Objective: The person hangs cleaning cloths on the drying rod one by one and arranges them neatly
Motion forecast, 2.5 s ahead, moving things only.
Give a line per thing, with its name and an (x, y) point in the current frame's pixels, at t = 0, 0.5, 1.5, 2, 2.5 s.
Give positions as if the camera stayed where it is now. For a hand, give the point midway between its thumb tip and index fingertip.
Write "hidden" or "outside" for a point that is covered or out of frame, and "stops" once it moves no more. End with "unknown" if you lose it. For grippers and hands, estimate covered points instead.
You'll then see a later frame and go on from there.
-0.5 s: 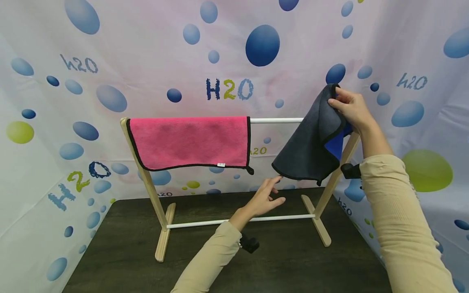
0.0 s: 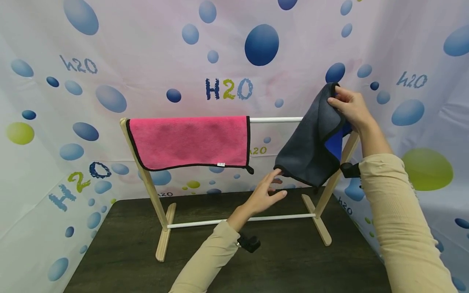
dark gray and blue cleaning cloth: (315, 138) (312, 137) (311, 109) (314, 114) (316, 135)
left hand: (285, 181) (284, 160) (279, 94) (272, 92) (269, 107)

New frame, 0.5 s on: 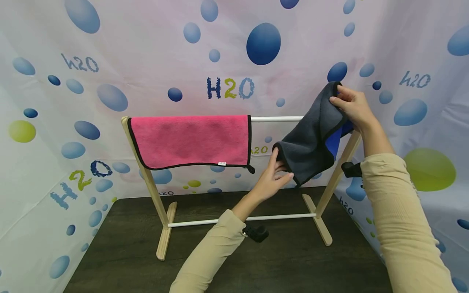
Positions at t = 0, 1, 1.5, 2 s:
dark gray and blue cleaning cloth: (314, 137) (313, 109) (316, 113) (318, 135)
left hand: (285, 160) (280, 93) (274, 91) (271, 106)

